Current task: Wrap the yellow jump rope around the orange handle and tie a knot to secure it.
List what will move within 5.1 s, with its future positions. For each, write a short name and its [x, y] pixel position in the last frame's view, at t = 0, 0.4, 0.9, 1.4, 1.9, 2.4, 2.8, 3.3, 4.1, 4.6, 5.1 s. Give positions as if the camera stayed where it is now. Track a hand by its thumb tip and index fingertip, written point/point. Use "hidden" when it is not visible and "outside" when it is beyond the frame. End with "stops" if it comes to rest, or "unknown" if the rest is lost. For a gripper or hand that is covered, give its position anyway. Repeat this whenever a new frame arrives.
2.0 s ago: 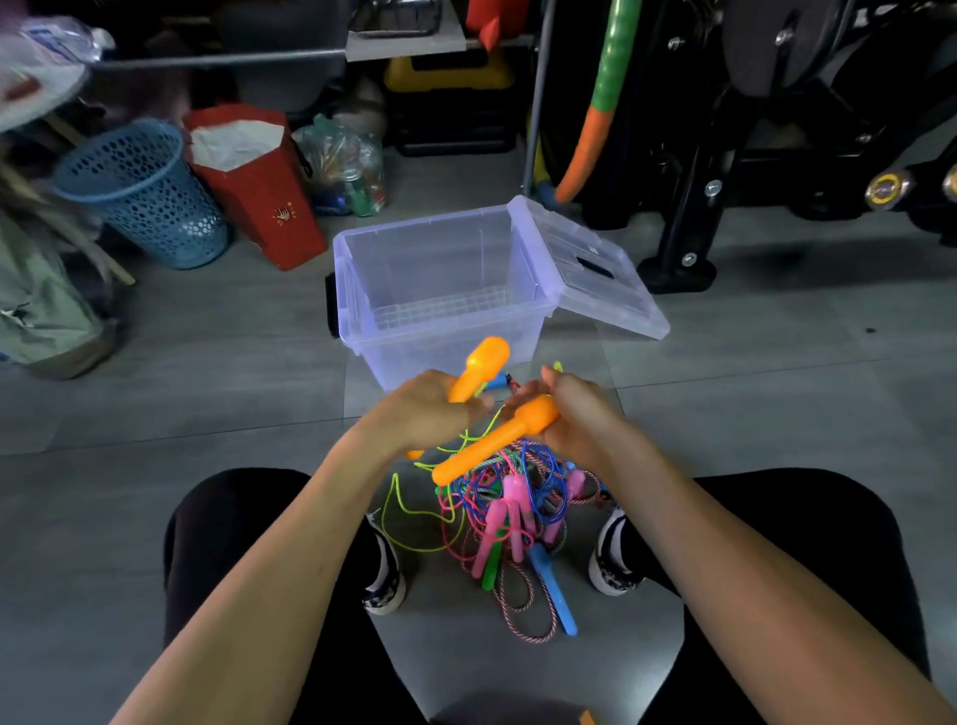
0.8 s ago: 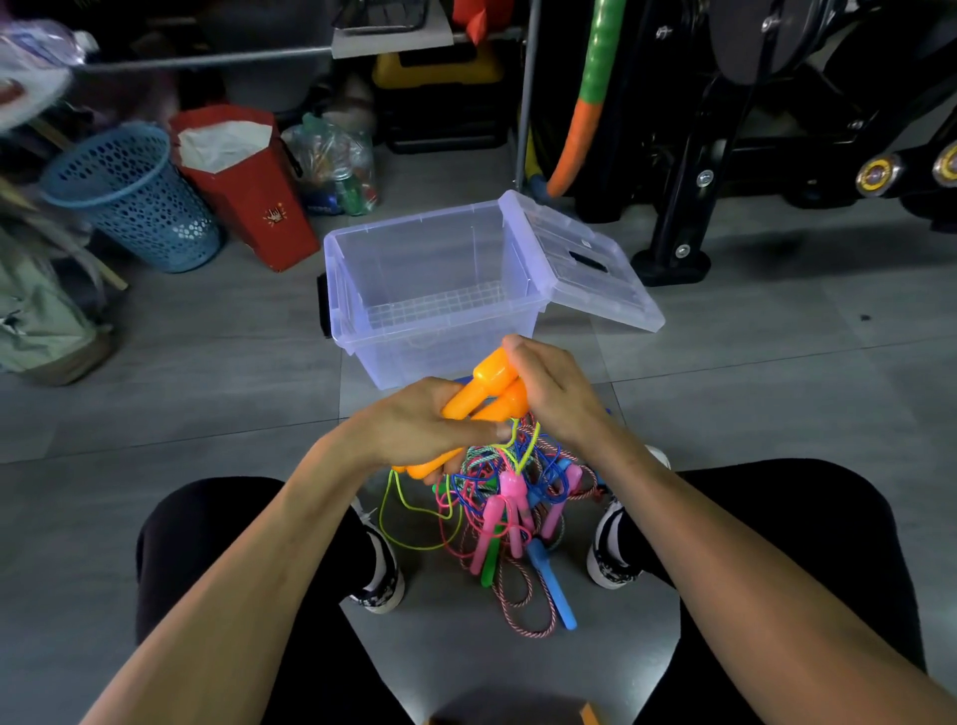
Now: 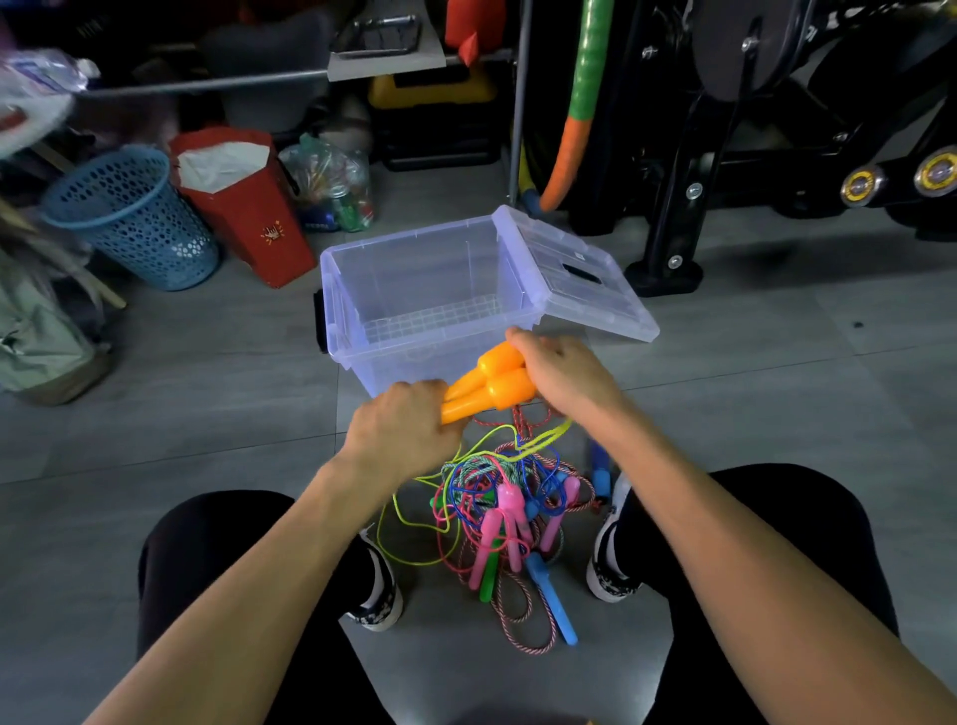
yellow jump rope with orange handles: [484, 389] [465, 381] [431, 329] [460, 379] [454, 339] [410, 285] [432, 300] [486, 414] [442, 292] [505, 398] [499, 340]
left hand: [461, 407]/[437, 412] [466, 416]/[446, 430] [451, 380]/[434, 390] [431, 402]/[417, 390] [453, 384]/[429, 384] [421, 321]/[412, 342] [452, 333]/[442, 338] [447, 434]/[451, 431] [459, 330]/[449, 346] [462, 392]/[478, 375] [507, 378]/[481, 376]
right hand: [506, 326]/[513, 371] [543, 351]/[544, 370] [498, 327]/[502, 364] [502, 408]/[514, 409] [523, 399]/[538, 349] [506, 300]/[495, 327] [471, 352]/[478, 373] [490, 383]/[504, 391] [519, 336]/[535, 375] [525, 356]/[535, 361] [542, 348]/[547, 374]

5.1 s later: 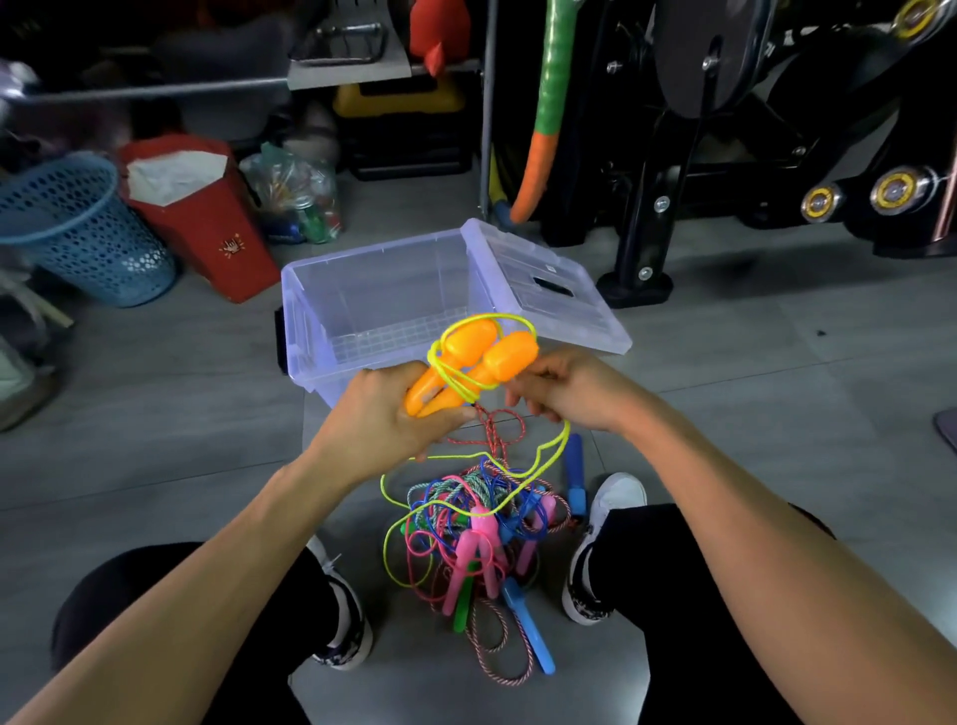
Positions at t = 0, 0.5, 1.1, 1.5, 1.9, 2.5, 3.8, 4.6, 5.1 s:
yellow jump rope with orange handles: [461, 371] [429, 401] [437, 377] [398, 339] [432, 399] [401, 337] [393, 355] [408, 326] [464, 441]
left hand: [469, 412]/[442, 411] [408, 430]/[397, 415] [451, 433]/[423, 426] [393, 367]/[396, 386] [404, 406]/[400, 396] [384, 372]/[402, 379] [378, 380]/[373, 394] [409, 351]/[420, 368] [423, 443]/[433, 435]
right hand: [507, 378]/[513, 405] [472, 415]/[494, 429] [475, 374]/[473, 392] [459, 413]/[474, 439] [504, 418]/[519, 426] [478, 382]/[495, 411] [456, 406]/[475, 417] [467, 388]/[483, 414] [492, 387]/[496, 391]

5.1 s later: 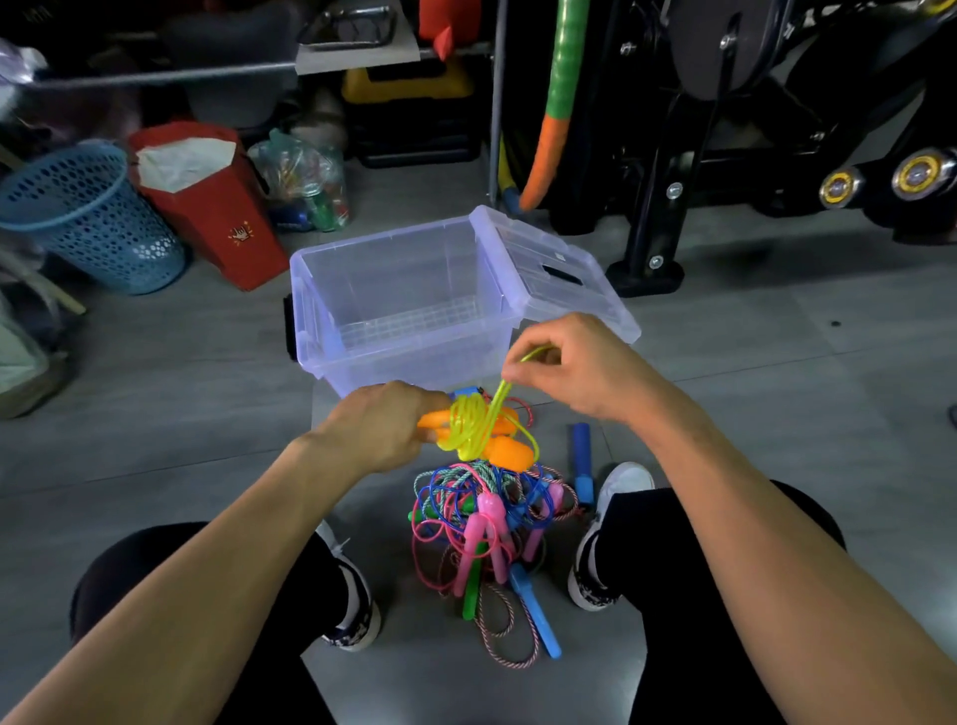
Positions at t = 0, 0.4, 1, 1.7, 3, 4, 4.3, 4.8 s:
yellow jump rope with orange handles: [473, 426] [473, 361] [447, 307] [442, 281] [500, 314] [471, 314] [481, 303] [479, 310]
left hand: [431, 427]/[442, 420] [467, 408]/[476, 393] [444, 340]/[459, 346] [418, 305]/[455, 335] [495, 338]/[514, 352] [467, 343]/[456, 356] [474, 337]/[469, 340] [474, 340]/[463, 343]
right hand: [501, 371]/[505, 375] [517, 324]/[518, 336] [500, 324]/[493, 311] [525, 318]/[498, 324] [560, 282]/[570, 283] [519, 328]/[499, 289] [525, 287]/[523, 269] [500, 313]/[501, 293]

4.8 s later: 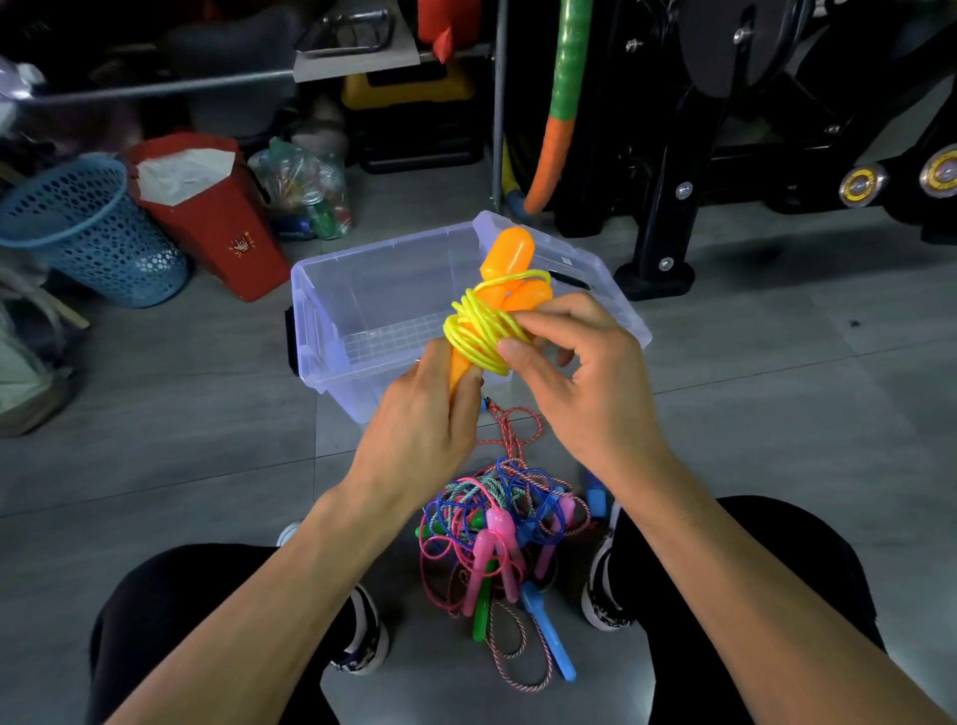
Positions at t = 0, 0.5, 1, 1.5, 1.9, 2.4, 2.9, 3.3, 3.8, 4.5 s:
yellow jump rope with orange handles: [483, 332] [486, 339] [509, 343] [517, 331] [479, 344] [483, 347] [480, 349] [476, 363] [508, 375] [498, 399]
left hand: [478, 366]/[467, 365] [481, 375]/[464, 371] [499, 380]/[482, 379] [506, 368]/[500, 379] [484, 352]/[483, 364] [481, 358]/[470, 330] [475, 349]/[478, 318] [478, 359]/[481, 330] [489, 376]/[503, 351] [483, 394]/[494, 371]
right hand: [506, 335]/[507, 313] [515, 344]/[512, 336] [539, 340]/[531, 329] [546, 329]/[525, 324] [490, 361]/[498, 349] [503, 350]/[492, 353] [494, 345]/[475, 343] [484, 363]/[468, 359] [498, 385]/[493, 369] [508, 378]/[490, 389]

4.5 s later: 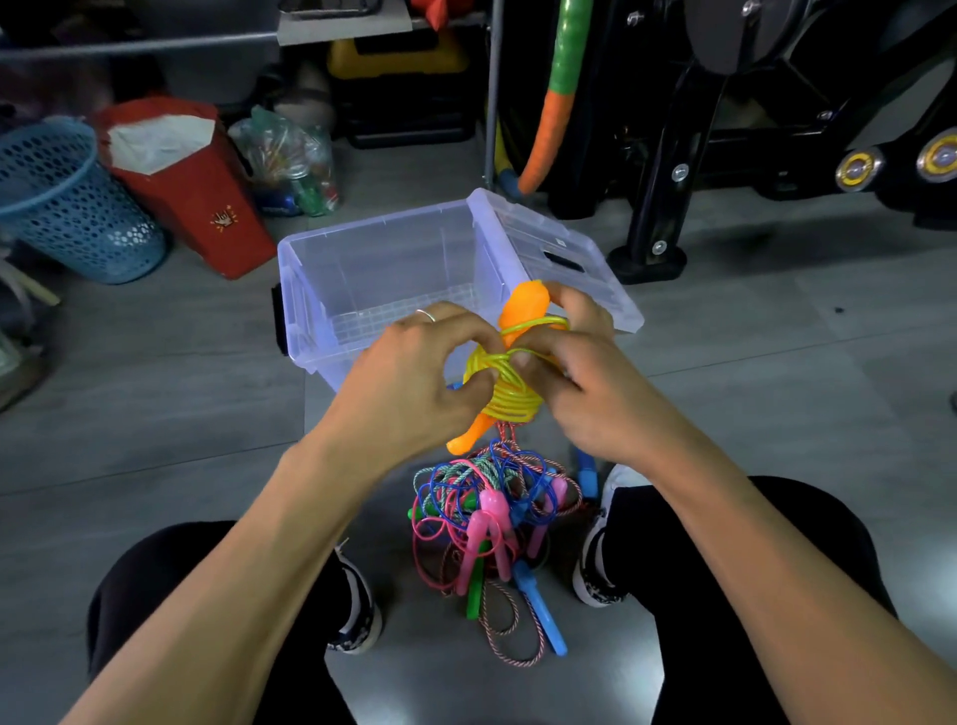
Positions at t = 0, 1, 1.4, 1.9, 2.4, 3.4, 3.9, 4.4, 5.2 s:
yellow jump rope with orange handles: [505, 377] [504, 380] [512, 385] [503, 418] [496, 429] [528, 360] [512, 357] [502, 357] [498, 354]
left hand: [491, 370]/[502, 348] [494, 365]/[503, 354] [502, 356]/[513, 354] [494, 393]/[501, 360] [487, 416]/[482, 400] [511, 372]/[496, 355] [490, 387]/[489, 365] [473, 376]/[493, 368] [483, 357]/[486, 350]
right hand: [516, 355]/[497, 367] [516, 368]/[505, 351] [527, 356]/[516, 372] [510, 391]/[496, 405] [494, 420]/[493, 413] [537, 362]/[535, 379] [516, 375]/[523, 368] [509, 366]/[525, 384] [507, 354]/[525, 389]

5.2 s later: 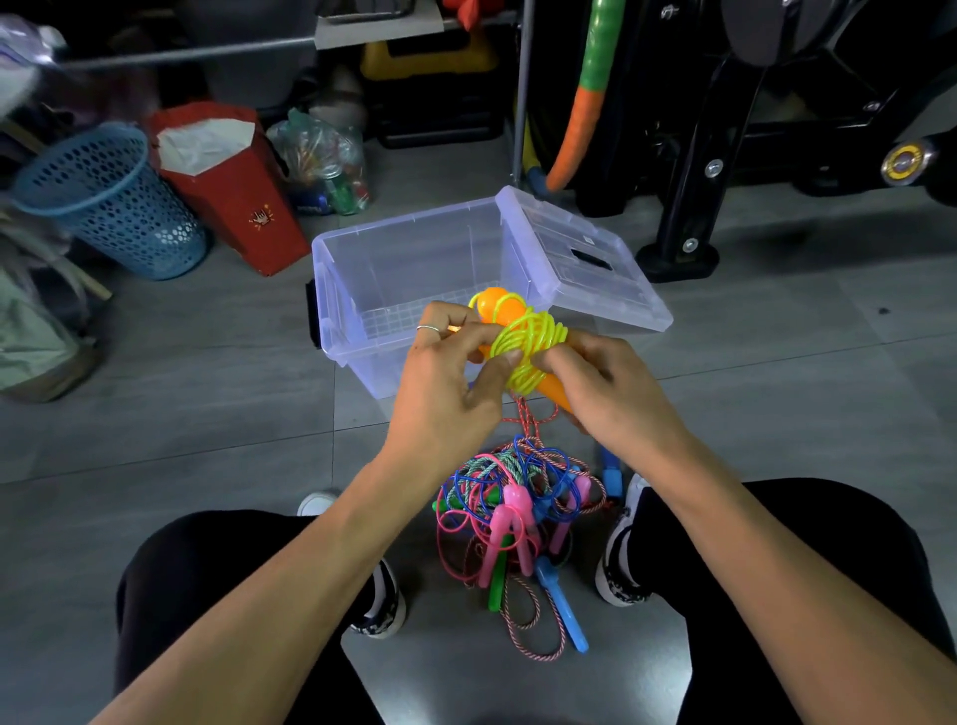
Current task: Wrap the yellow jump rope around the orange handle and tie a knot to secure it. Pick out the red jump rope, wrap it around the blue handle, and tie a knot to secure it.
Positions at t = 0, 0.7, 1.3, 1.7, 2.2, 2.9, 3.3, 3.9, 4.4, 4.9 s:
yellow jump rope with orange handles: [526, 347] [541, 349] [530, 351] [532, 351] [522, 331] [519, 330] [518, 339] [455, 361] [331, 426] [312, 427]
left hand: [512, 350]/[514, 343] [517, 348]/[502, 350] [475, 382]/[486, 369] [503, 373]/[498, 358] [490, 351]/[482, 358] [480, 337]/[491, 338] [470, 347]/[487, 347] [441, 340]/[428, 332] [353, 435]/[340, 430] [328, 434]/[308, 433]
right hand: [536, 346]/[553, 381] [543, 354]/[568, 387] [525, 355]/[541, 363] [532, 367]/[546, 366] [525, 350]/[545, 356] [522, 343]/[532, 359] [522, 356]/[542, 351] [482, 367]/[472, 386] [407, 415]/[397, 415] [403, 432]/[398, 433]

